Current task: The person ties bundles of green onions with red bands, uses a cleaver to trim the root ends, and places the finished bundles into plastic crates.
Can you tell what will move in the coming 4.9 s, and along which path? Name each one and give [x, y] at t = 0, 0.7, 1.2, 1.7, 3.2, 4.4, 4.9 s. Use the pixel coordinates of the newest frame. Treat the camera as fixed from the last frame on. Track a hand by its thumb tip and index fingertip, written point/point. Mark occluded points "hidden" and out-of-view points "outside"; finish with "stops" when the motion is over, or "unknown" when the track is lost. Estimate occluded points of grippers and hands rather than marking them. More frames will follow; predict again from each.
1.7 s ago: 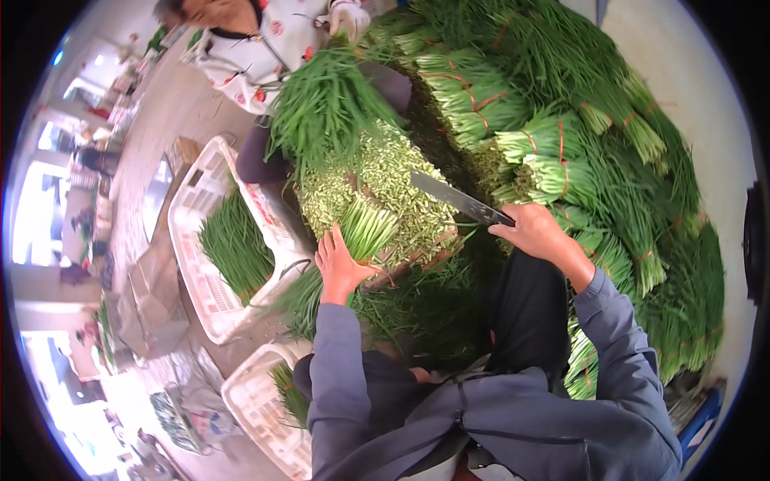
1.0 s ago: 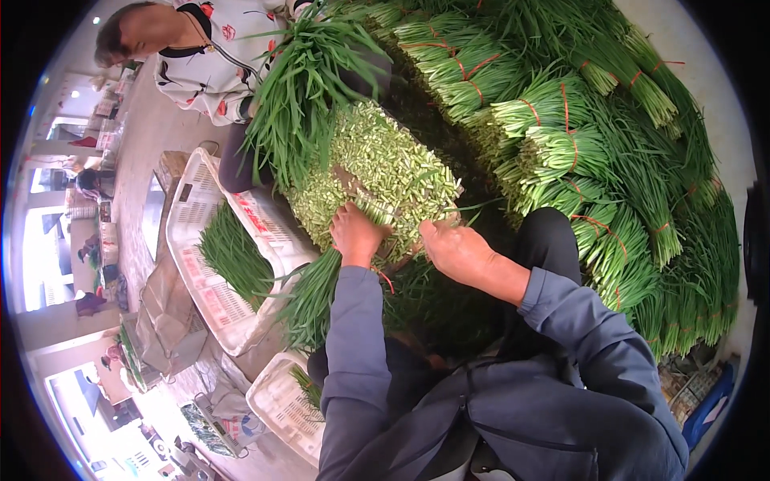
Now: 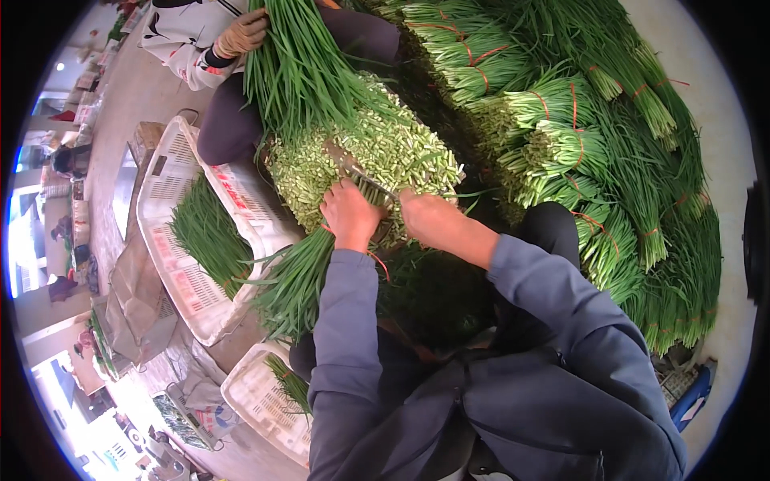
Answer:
steel cleaver with black handle: [375, 184] [361, 184] [384, 156] [387, 175] stops
bundle of green onions with red band: [325, 244] [320, 246] [318, 258] [342, 366] [352, 324] [346, 323] [343, 319]
left hand: [379, 208]/[349, 187] [363, 203]/[348, 189] [346, 250]/[303, 217] [370, 389]/[334, 415] [319, 333]/[332, 305] [320, 335]/[335, 307] [315, 334]/[323, 306]
right hand: [411, 218]/[416, 210] [381, 204]/[382, 197] [397, 171]/[402, 151] [368, 318]/[341, 359] [399, 314]/[395, 310] [384, 297]/[387, 300] [396, 340]/[390, 327]

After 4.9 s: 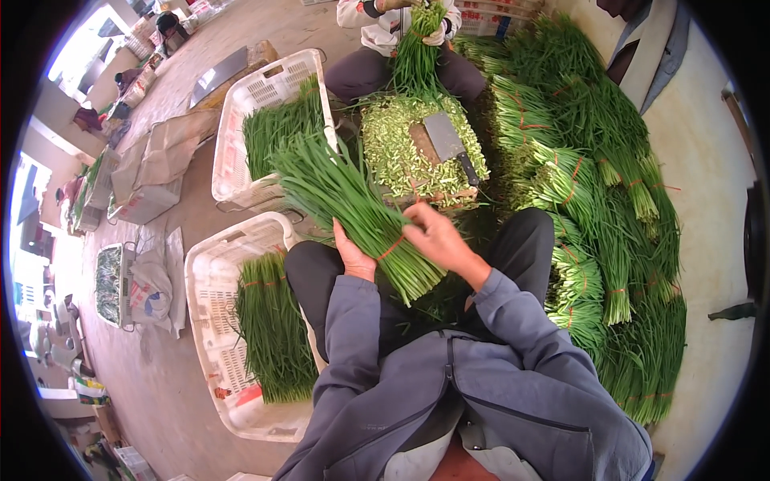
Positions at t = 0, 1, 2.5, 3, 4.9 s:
bundle of green onions with red band: [361, 219] [361, 224] [260, 253] [339, 209] [385, 205]
left hand: [333, 217]/[354, 200] [335, 215]/[361, 198] [236, 267]/[249, 231] [331, 219]/[348, 203] [381, 233]/[381, 224]
right hand: [406, 229]/[406, 217] [410, 213]/[410, 216] [432, 274]/[426, 262] [364, 245]/[387, 190] [384, 166]/[382, 158]

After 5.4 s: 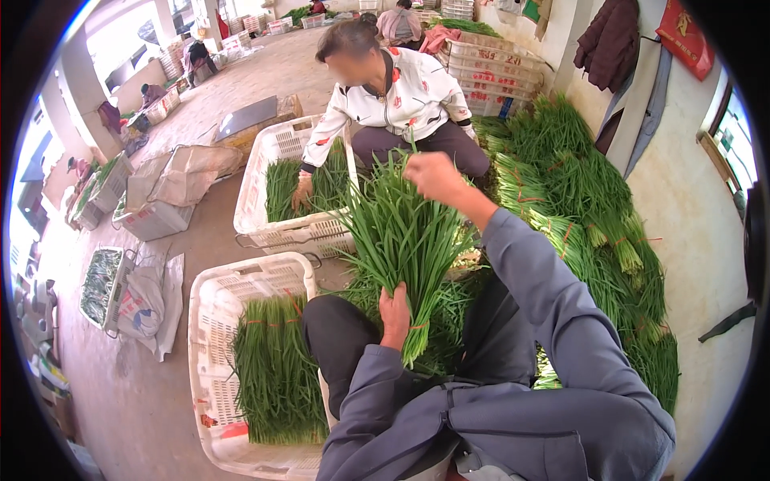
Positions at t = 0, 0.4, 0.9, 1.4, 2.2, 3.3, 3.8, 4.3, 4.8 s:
bundle of green onions with red band: [410, 255] [409, 270] [397, 276] [388, 272] [391, 279] [404, 273] [386, 278] [379, 280] [373, 279]
left hand: [397, 284]/[397, 277] [395, 281]/[400, 274] [383, 280]/[392, 273] [372, 277]/[383, 269] [381, 277]/[383, 268] [392, 288]/[386, 277] [385, 286]/[376, 276] [379, 285]/[369, 277] [377, 285]/[364, 277]
right hand: [404, 168]/[407, 170] [446, 271]/[447, 270] [411, 291]/[423, 285] [415, 312]/[421, 311] [405, 311]/[414, 283] [422, 283]/[426, 268] [421, 302]/[421, 290] [428, 300]/[429, 294] [428, 312]/[419, 299]

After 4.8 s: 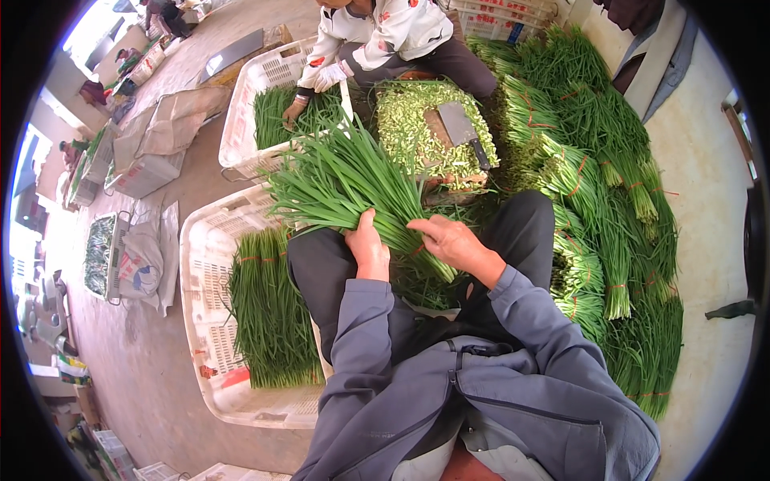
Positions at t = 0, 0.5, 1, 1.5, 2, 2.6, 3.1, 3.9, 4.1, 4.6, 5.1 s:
bundle of green onions with red band: [367, 202] [366, 201] [356, 195] [349, 194] [352, 197] [394, 206] [399, 208] [407, 186] [408, 178] [410, 191] [410, 191]
left hand: [370, 208]/[357, 200] [370, 208]/[356, 200] [355, 202]/[344, 193] [355, 206]/[341, 196] [353, 205]/[342, 194] [362, 203]/[381, 189] [385, 203]/[389, 196] [403, 206]/[393, 203] [405, 207]/[394, 203] [413, 213]/[399, 204] [415, 216]/[399, 206]
right hand: [428, 238]/[417, 223] [424, 241]/[427, 233] [467, 242]/[469, 243] [415, 258]/[412, 249] [449, 293]/[449, 286] [399, 220]/[412, 197] [402, 216]/[424, 185] [392, 207]/[390, 193] [394, 206]/[395, 197] [398, 125]/[394, 119] [405, 97]/[404, 95]

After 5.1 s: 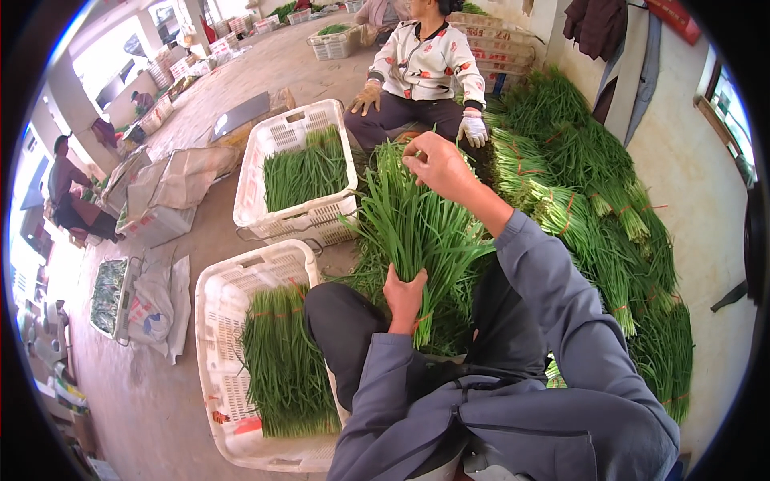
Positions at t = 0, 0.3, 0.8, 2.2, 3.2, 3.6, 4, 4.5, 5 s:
bundle of green onions with red band: [416, 247] [423, 246] [433, 250] [401, 242] [404, 247] [398, 250] [414, 252] [425, 257] [402, 259]
left hand: [422, 269]/[407, 261] [426, 269]/[413, 261] [432, 270]/[416, 262] [388, 261]/[389, 256] [383, 265]/[378, 255] [388, 263]/[380, 254] [399, 264]/[394, 260] [407, 266]/[402, 263] [381, 263]/[377, 255]
right hand: [408, 162]/[407, 160] [399, 179]/[395, 172] [393, 151]/[390, 149] [426, 237]/[426, 226] [427, 247]/[427, 229] [441, 232]/[459, 213] [459, 175]/[462, 165] [403, 204]/[413, 204] [467, 332]/[471, 318]

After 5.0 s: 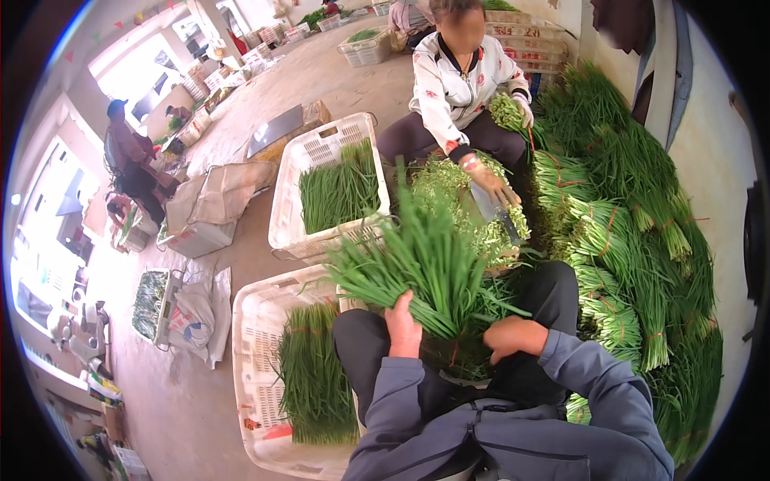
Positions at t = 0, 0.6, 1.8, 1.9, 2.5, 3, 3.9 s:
bundle of green onions with red band: [430, 286] [429, 265] [427, 276] [425, 276] [432, 281] [430, 278] [439, 281]
left hand: [407, 291]/[404, 282] [383, 262]/[403, 253] [419, 290]/[417, 282] [421, 290]/[418, 281] [419, 294]/[416, 288] [421, 295]/[420, 289] [434, 296]/[432, 292]
right hand: [490, 363]/[496, 347] [457, 309]/[448, 283] [440, 288]/[446, 274] [441, 289]/[448, 275] [445, 286]/[454, 274] [457, 310]/[471, 301] [459, 280]/[458, 269]

